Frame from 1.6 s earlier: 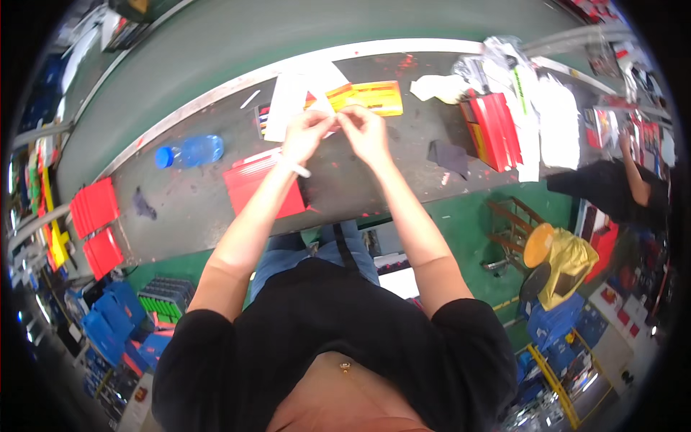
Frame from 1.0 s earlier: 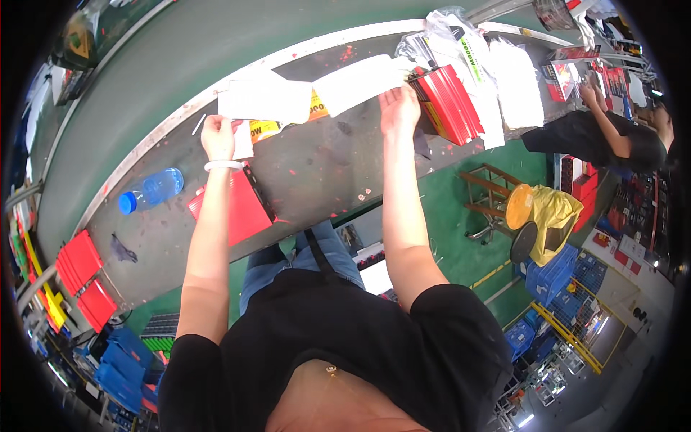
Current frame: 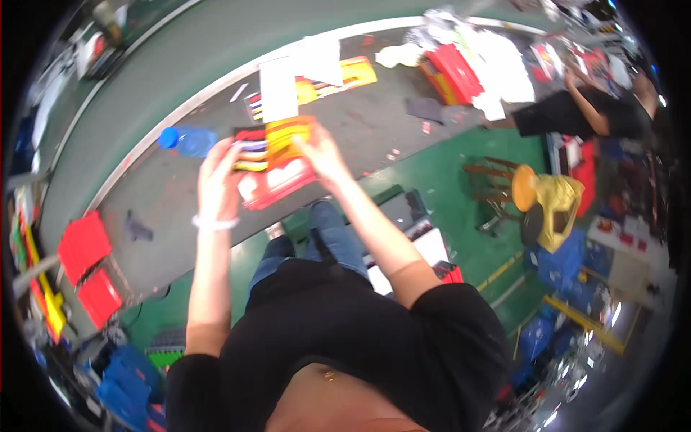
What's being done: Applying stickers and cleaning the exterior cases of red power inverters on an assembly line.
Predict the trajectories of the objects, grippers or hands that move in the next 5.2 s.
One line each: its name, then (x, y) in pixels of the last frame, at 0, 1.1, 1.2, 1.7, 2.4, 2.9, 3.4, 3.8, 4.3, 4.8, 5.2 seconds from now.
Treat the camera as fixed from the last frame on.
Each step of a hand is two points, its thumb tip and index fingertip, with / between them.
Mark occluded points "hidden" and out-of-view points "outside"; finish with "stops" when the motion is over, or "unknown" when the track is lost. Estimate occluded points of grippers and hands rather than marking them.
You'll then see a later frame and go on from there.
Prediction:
yellow 1000W sticker: (272, 145) (243, 169) (247, 169) (256, 175) (257, 176) (256, 176) (256, 177) stops
left hand: (234, 147)/(237, 137) (231, 171)/(229, 167) (234, 174)/(233, 170) (242, 183)/(242, 182) (246, 187)/(245, 186) stops
right hand: (293, 135)/(296, 120) (302, 147)/(306, 143) (304, 149)/(309, 143) (308, 153)/(314, 151) stops

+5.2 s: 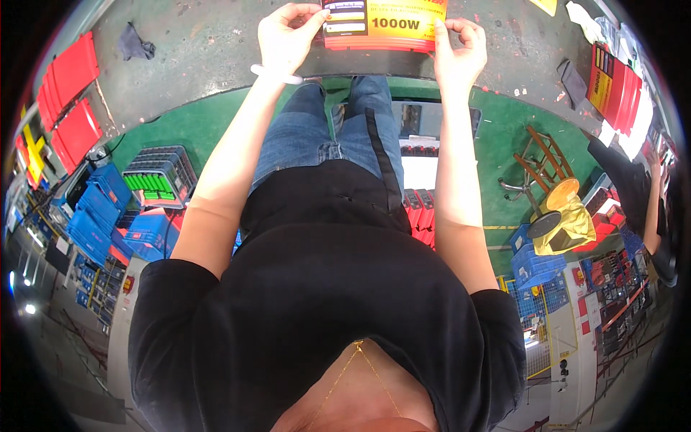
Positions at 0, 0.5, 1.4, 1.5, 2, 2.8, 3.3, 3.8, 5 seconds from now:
left hand: (323, 14)/(317, 9) (327, 16)/(320, 13) (333, 28)/outside (365, 30)/outside (366, 46)/outside (365, 42)/outside (352, 15)/outside (398, 25)/outside (326, 11)/outside
right hand: (436, 24)/(445, 24) (434, 25)/(443, 27) (485, 41)/(512, 42) (466, 36)/(492, 22) (433, 26)/(447, 14) (427, 19)/(435, 21) (374, 30)/(383, 2) (408, 15)/outside (403, 15)/outside

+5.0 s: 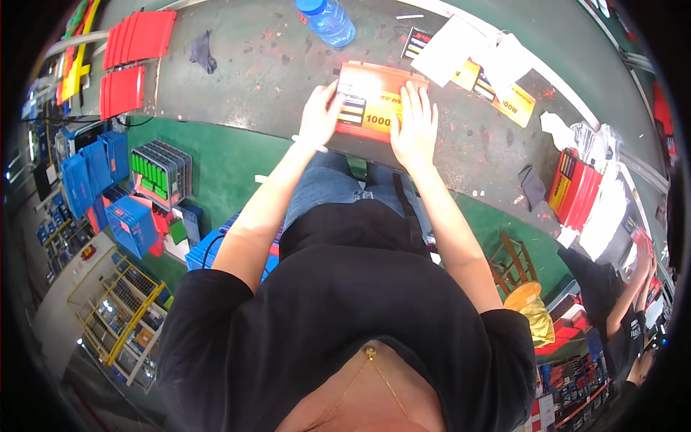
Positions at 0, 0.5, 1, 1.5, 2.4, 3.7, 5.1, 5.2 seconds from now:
yellow 1000W sticker: (376, 110) (376, 110) (376, 110) (376, 110) (389, 123) hidden hidden hidden
red power inverter: (379, 103) (379, 103) (379, 103) (379, 103) (386, 106) (550, 180) stops
red power inverter: (157, 33) (157, 33) (157, 33) (157, 33) (157, 33) (157, 33) (139, 96) (136, 104)
dark grey cloth: (203, 53) (203, 53) (203, 53) (203, 53) (203, 53) (203, 53) (109, 111) (117, 92)
left hand: (343, 99)/(339, 82) (345, 85)/(339, 78) (352, 90)/(326, 74) (355, 90)/(328, 67) (354, 84)/(355, 85) (192, 83)/(180, 93) (145, 115)/(135, 96) (143, 124)/(133, 104)
right hand: (395, 117)/(405, 89) (396, 117)/(404, 90) (351, 139)/(358, 108) (379, 154)/(399, 125) (406, 107)/(428, 100) (546, 210)/(551, 217) (130, 107)/(123, 106) (134, 89)/(132, 82)

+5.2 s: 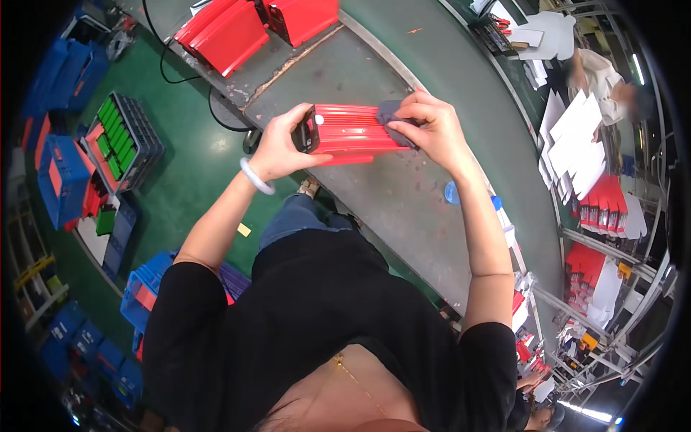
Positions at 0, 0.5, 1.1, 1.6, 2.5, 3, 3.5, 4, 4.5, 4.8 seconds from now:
red power inverter: (354, 132) (355, 149) (361, 127) (383, 130) (379, 165) (377, 173) (394, 177) (397, 186) (380, 155) (368, 149)
dark grey cloth: (396, 121) (461, 146) (401, 146) (496, 158) (385, 116) (426, 122) (442, 110) (443, 108) (457, 154) (420, 161)
left hand: (330, 156)/(326, 113) (318, 160)/(323, 119) (330, 142)/(344, 113) (339, 154)/(342, 111) (346, 175)/(361, 172) (345, 185)/(365, 184) (339, 231)/(359, 234) (337, 231)/(357, 243) (335, 161)/(347, 126) (334, 157)/(346, 126)
right hand: (385, 127)/(388, 117) (465, 142)/(471, 136) (374, 174)/(382, 167) (491, 161)/(497, 161) (422, 147)/(422, 138) (423, 120)/(421, 116) (467, 127)/(454, 119) (481, 119)/(467, 111) (467, 145)/(474, 136) (411, 163)/(419, 159)

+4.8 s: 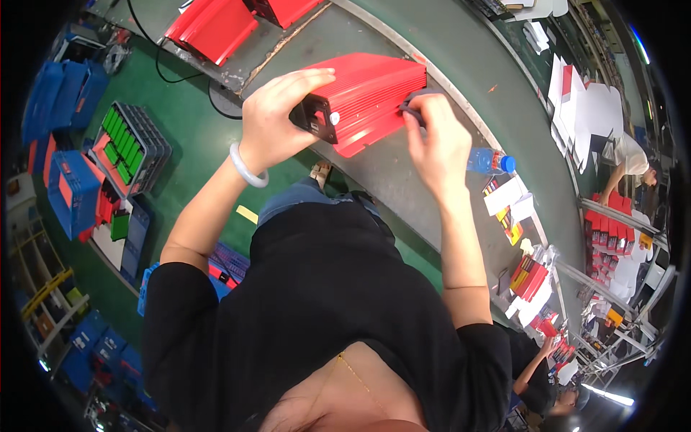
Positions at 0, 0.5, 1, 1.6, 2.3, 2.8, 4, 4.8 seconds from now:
red power inverter: (356, 102) (350, 97) (339, 71) (361, 101) (380, 98) (368, 105) (355, 126) (315, 63)
dark grey cloth: (415, 108) (418, 112) (413, 151) (388, 132) (384, 154) (381, 168) (401, 81) (432, 86)
left hand: (324, 117)/(331, 82) (316, 117)/(325, 82) (290, 82)/(318, 80) (337, 120)/(374, 128) (319, 119)/(331, 103) (340, 144)/(326, 91) (327, 146)/(328, 100) (241, 71)/(282, 57)
right hand: (408, 116)/(414, 110) (424, 112)/(427, 105) (442, 116)/(427, 115) (404, 111)/(383, 81) (425, 120)/(400, 92) (397, 137)/(390, 123) (423, 92)/(405, 88) (449, 72)/(450, 68)

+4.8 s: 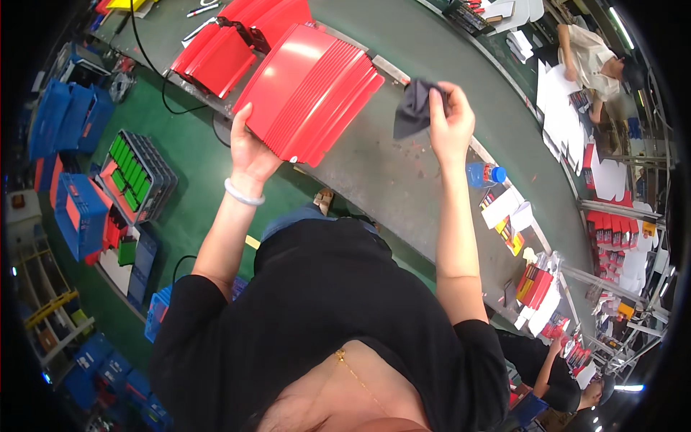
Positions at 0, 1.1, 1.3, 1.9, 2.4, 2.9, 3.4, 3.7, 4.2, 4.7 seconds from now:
red power inverter: (309, 95) (278, 76) (282, 77) (281, 73) (289, 113) (280, 109) (297, 95) (345, 94) (386, 149) (437, 217)
dark grey cloth: (416, 108) (335, 72) (334, 65) (359, 83) (366, 94) (363, 93) (355, 94) (350, 94) (342, 96) (342, 96)
left hand: (244, 105)/(279, 90) (222, 105)/(258, 87) (227, 103)/(262, 84) (230, 109)/(252, 87) unknown
right hand: (430, 93)/(431, 89) (338, 78)/(342, 67) (335, 71)/(335, 59) (349, 81)/(349, 72) (362, 86)/(365, 86) (360, 89)/(362, 87) (347, 126)/(357, 80) (396, 88)/(372, 88) (424, 153)/(398, 148) (466, 212)/(444, 206)

